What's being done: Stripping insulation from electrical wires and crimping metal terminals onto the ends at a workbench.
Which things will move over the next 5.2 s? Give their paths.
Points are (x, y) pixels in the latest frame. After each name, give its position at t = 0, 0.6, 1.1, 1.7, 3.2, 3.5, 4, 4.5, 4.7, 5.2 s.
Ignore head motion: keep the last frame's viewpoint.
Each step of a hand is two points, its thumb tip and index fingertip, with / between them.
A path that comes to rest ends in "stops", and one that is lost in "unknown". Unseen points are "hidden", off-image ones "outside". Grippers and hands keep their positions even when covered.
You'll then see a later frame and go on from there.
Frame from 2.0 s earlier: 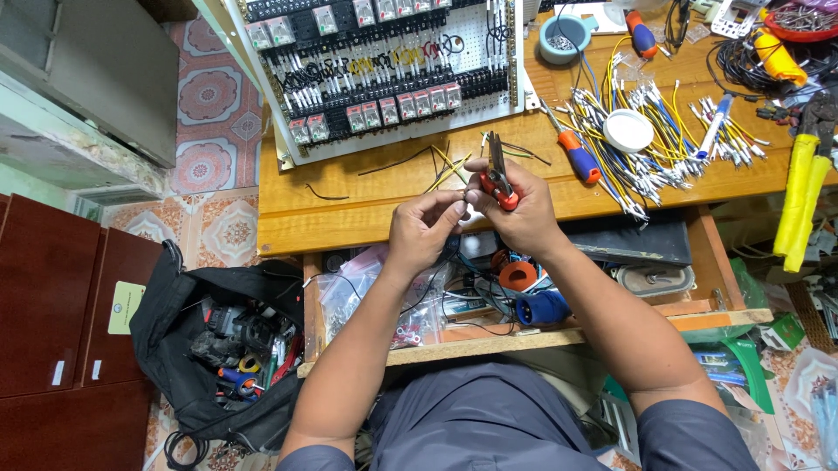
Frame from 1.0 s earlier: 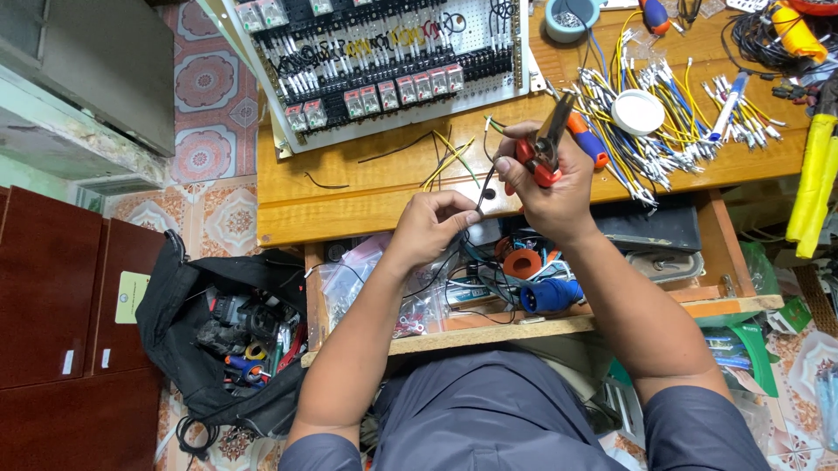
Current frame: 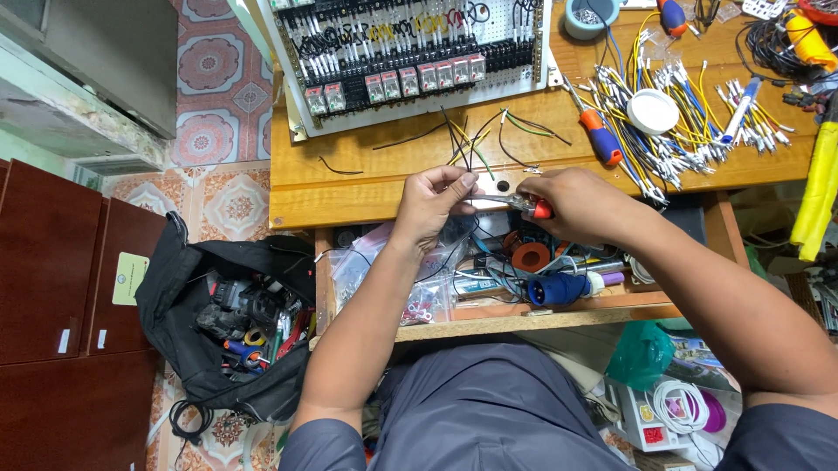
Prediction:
red-handled wire snips: (521, 203) (525, 201) (531, 207) (533, 113) (569, 119) (566, 120) (509, 158) (529, 150) (529, 152) (535, 148)
long black wire: (458, 242) (463, 244) (468, 239) (468, 230) (472, 218) (484, 218) (463, 205) (470, 214) (466, 224) (469, 229)
left hand: (474, 172)/(474, 175) (477, 176)/(477, 178) (483, 178)/(482, 181) (479, 175)/(479, 173) (480, 189)/(475, 164) (474, 176)/(467, 156) (467, 168)/(451, 147) (476, 168)/(476, 157) (484, 180)/(482, 169) (492, 189)/(491, 177)
right hand: (534, 219)/(526, 198) (538, 217)/(526, 199) (555, 215)/(534, 199) (491, 136)/(499, 110) (520, 138)/(529, 113) (520, 140)/(526, 119) (470, 178)/(477, 130) (481, 167)/(499, 117) (485, 163)/(499, 122) (491, 162)/(505, 116)

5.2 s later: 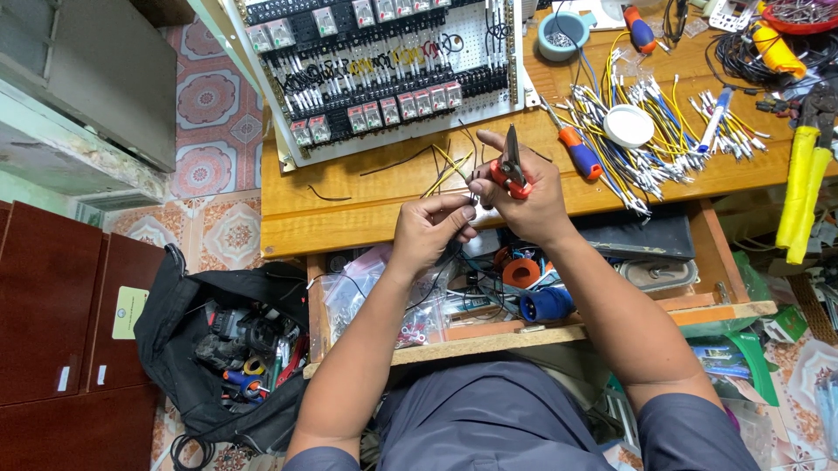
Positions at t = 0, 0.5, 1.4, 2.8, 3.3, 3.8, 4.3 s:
red-handled wire snips: (512, 167) (517, 165) (531, 185) (505, 233) (503, 233) (506, 231) (511, 227)
left hand: (474, 209)/(473, 196) (475, 211)/(474, 200) (450, 197)/(451, 197) (462, 204)/(462, 202) stops
right hand: (471, 183)/(482, 139) (474, 178)/(487, 135) (507, 200)/(499, 180) (496, 253)/(508, 244) (494, 257)/(504, 245) (493, 255)/(506, 245) (506, 244)/(506, 226)

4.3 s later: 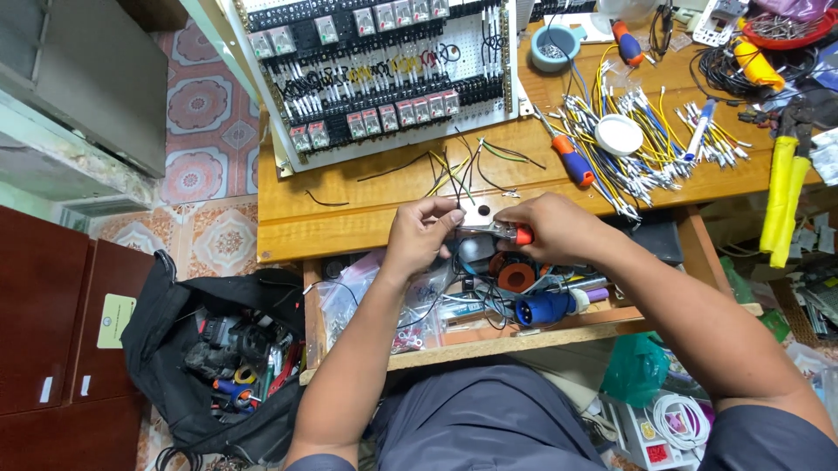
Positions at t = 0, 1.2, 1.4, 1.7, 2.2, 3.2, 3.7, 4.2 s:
red-handled wire snips: (507, 232) (498, 138) (528, 132) (525, 141) (470, 187) (535, 152) (500, 177) (511, 176)
long black wire: (452, 264) (445, 265) (438, 265) (441, 254) (439, 238) (454, 254) (452, 258) (453, 261)
left hand: (460, 212)/(459, 205) (455, 206)/(457, 205) (434, 192)/(424, 179) (437, 204)/(427, 175) (428, 199)/(416, 171) (471, 221)/(477, 211) (460, 204)/(463, 198) (461, 214)/(467, 213)
right hand: (502, 248)/(502, 230) (456, 158)/(466, 137) (486, 140)/(495, 123) (486, 157)/(490, 137) (442, 213)/(440, 186) (487, 170)/(497, 143) (458, 195)/(463, 167) (461, 195)/(468, 165)

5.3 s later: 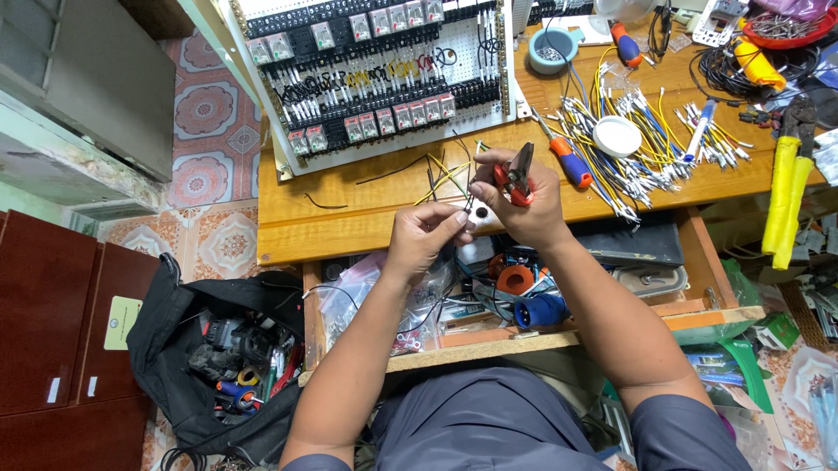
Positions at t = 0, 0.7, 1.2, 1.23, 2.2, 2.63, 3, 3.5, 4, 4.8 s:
red-handled wire snips: (516, 178) (496, 189) (498, 197) (493, 197) (493, 187) (523, 163) (527, 159) (523, 150) (514, 228) (508, 235)
left hand: (466, 214)/(468, 209) (461, 208)/(458, 200) (463, 210)/(463, 204) (462, 209)/(463, 204) (458, 212)/(456, 203) (476, 228)/(477, 223) (477, 237)/(477, 227) (466, 224)/(465, 219) (453, 208)/(451, 207) (460, 213)/(460, 211)
right hand: (470, 183)/(476, 158) (459, 195)/(463, 169) (458, 193)/(462, 167) (457, 193)/(461, 169) (459, 196)/(461, 173) (481, 173)/(488, 153) (484, 168)/(492, 147) (484, 163)/(489, 136) (512, 246)/(517, 238) (508, 250)/(509, 243)

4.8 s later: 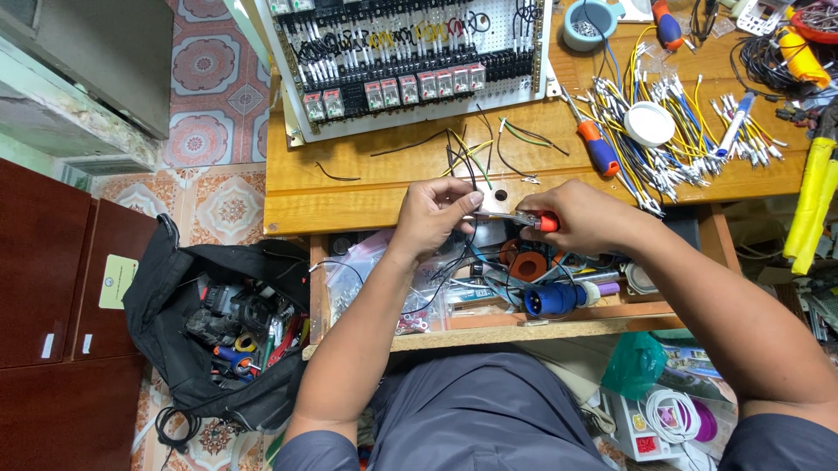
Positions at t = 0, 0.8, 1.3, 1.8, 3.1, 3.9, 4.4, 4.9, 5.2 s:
red-handled wire snips: (528, 218) (527, 220) (537, 186) (505, 140) (484, 134) (476, 148) (495, 170) (488, 179) (496, 172)
long black wire: (465, 246) (462, 253) (461, 248) (464, 244) (447, 242) (456, 232) (457, 222) stops
short black wire piece: hidden hidden (467, 160) (464, 151) (434, 137) (425, 146) stops
left hand: (481, 193)/(480, 190) (481, 198)/(481, 196) (477, 192)/(476, 193) (477, 198)/(479, 194) (409, 148)/(401, 153) (425, 169)/(410, 142) (442, 169)/(426, 141) (448, 173)/(428, 138) (455, 176)/(437, 146)
right hand: (526, 235)/(528, 227) (539, 236)/(522, 216) (524, 206)/(518, 179) (470, 169)/(474, 142) (472, 158)/(477, 132) (473, 176)/(474, 154) (463, 194)/(457, 158) (459, 204)/(455, 157) (459, 195)/(460, 158)

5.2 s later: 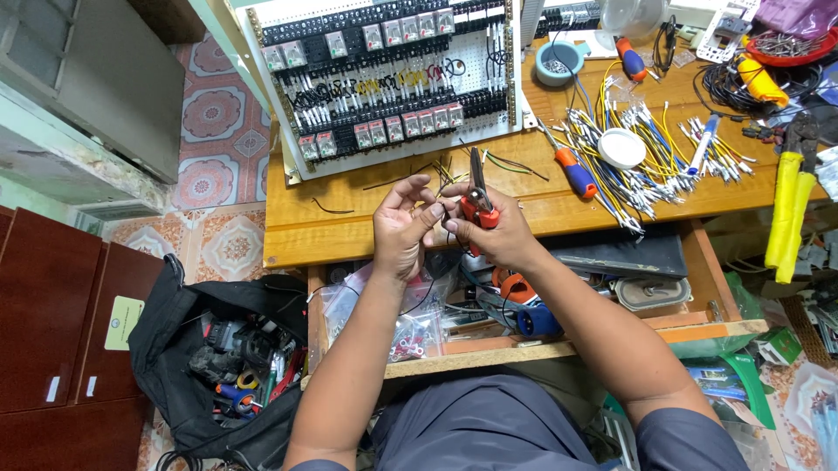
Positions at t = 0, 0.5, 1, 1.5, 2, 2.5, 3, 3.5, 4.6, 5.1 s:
red-handled wire snips: (479, 199) (481, 204) (480, 206) (478, 203) (487, 195) (487, 200) (518, 181) (589, 150) (524, 181) (534, 171)
long black wire: (446, 243) (452, 241) (456, 242) (454, 246) (455, 249) (456, 249) (463, 255) (483, 256) (464, 259) (466, 260)
left hand: (442, 205)/(425, 178) (451, 204)/(449, 201) (440, 194)/(442, 191) (438, 195)/(429, 185) (453, 205)/(447, 194) (455, 207)/(449, 194) (471, 221)/(471, 211) (493, 242)/(498, 242) (478, 231)/(480, 221) (479, 230)/(482, 224)
right hand: (446, 222)/(445, 188) (449, 221)/(452, 188) (450, 219)/(449, 189) (442, 223)/(445, 197) (447, 218)/(457, 188) (450, 218)/(459, 185) (476, 199)/(492, 166) (536, 158)/(563, 134) (480, 197)/(498, 170) (487, 189)/(507, 164)

